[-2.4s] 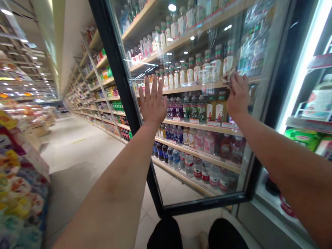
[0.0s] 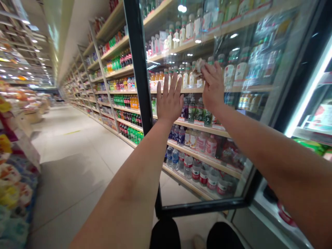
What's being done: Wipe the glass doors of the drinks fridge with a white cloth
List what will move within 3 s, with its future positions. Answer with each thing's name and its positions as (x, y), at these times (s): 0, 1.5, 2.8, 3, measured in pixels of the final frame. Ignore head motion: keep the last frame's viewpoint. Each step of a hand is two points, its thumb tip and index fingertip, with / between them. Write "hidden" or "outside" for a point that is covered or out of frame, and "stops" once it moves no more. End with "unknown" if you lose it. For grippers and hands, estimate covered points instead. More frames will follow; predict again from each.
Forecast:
white cloth: (200, 66) (191, 78) (220, 75) (229, 67)
right hand: (206, 82)/(197, 70) (200, 80)/(191, 73) (226, 81)/(217, 75) (237, 75)/(228, 68)

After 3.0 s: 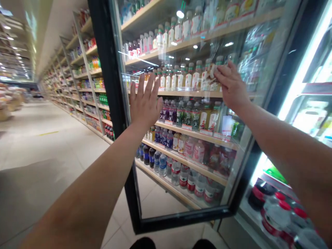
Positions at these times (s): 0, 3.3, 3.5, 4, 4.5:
white cloth: (212, 73) hidden hidden hidden (217, 50)

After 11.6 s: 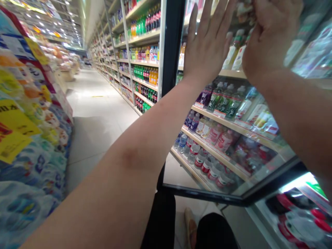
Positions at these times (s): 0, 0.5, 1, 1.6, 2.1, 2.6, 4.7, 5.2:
white cloth: (245, 10) hidden hidden (263, 44) (297, 38) (324, 35) hidden hidden
black-framed glass fridge door: (233, 86) (237, 87) (236, 86) (241, 88) (244, 87) (244, 88) (236, 89) (232, 91)
left hand: (220, 38)/outside (221, 39)/outside (221, 41)/outside (222, 39)/outside (222, 39)/outside (221, 37)/outside (224, 36)/outside (213, 55)/(224, 22)

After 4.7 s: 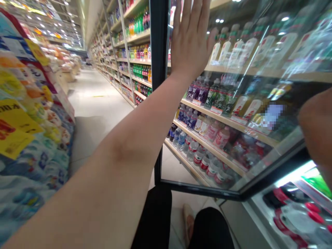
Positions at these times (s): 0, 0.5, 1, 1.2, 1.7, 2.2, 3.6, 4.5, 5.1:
white cloth: hidden hidden hidden (195, 106) (191, 127) (191, 147) (290, 140) (252, 159) (221, 151)
black-framed glass fridge door: (226, 83) (222, 85) (220, 88) (223, 86) (218, 86) (223, 84) (236, 81) (225, 83) (222, 85)
left hand: (210, 30)/outside (200, 50)/(210, 16) (187, 100)/(191, 81) (187, 100)/(189, 82) (186, 101)/(192, 82) (181, 127)/(185, 115) (185, 129)/(188, 118) (183, 142)/(185, 133) (184, 142)/(184, 133)

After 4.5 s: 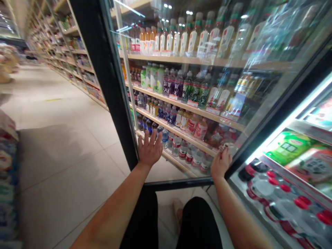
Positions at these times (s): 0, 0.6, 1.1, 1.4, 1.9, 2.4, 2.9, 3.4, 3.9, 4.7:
white cloth: (226, 147) (199, 145) (173, 114) (194, 43) outside outside outside outside hidden outside
black-framed glass fridge door: (195, 76) (192, 78) (202, 71) (219, 68) (220, 56) (211, 58) (217, 62) (217, 64) (216, 58) (218, 62)
left hand: (161, 142)/(161, 133) (161, 143)/(161, 133) (160, 130)/(162, 119) (158, 82)/(162, 69) outside outside outside outside outside outside
right hand: (222, 151)/(226, 143) (204, 150)/(199, 142) (184, 120)/(173, 114) (201, 62)/(190, 44) outside outside outside outside outside (231, 25)/outside

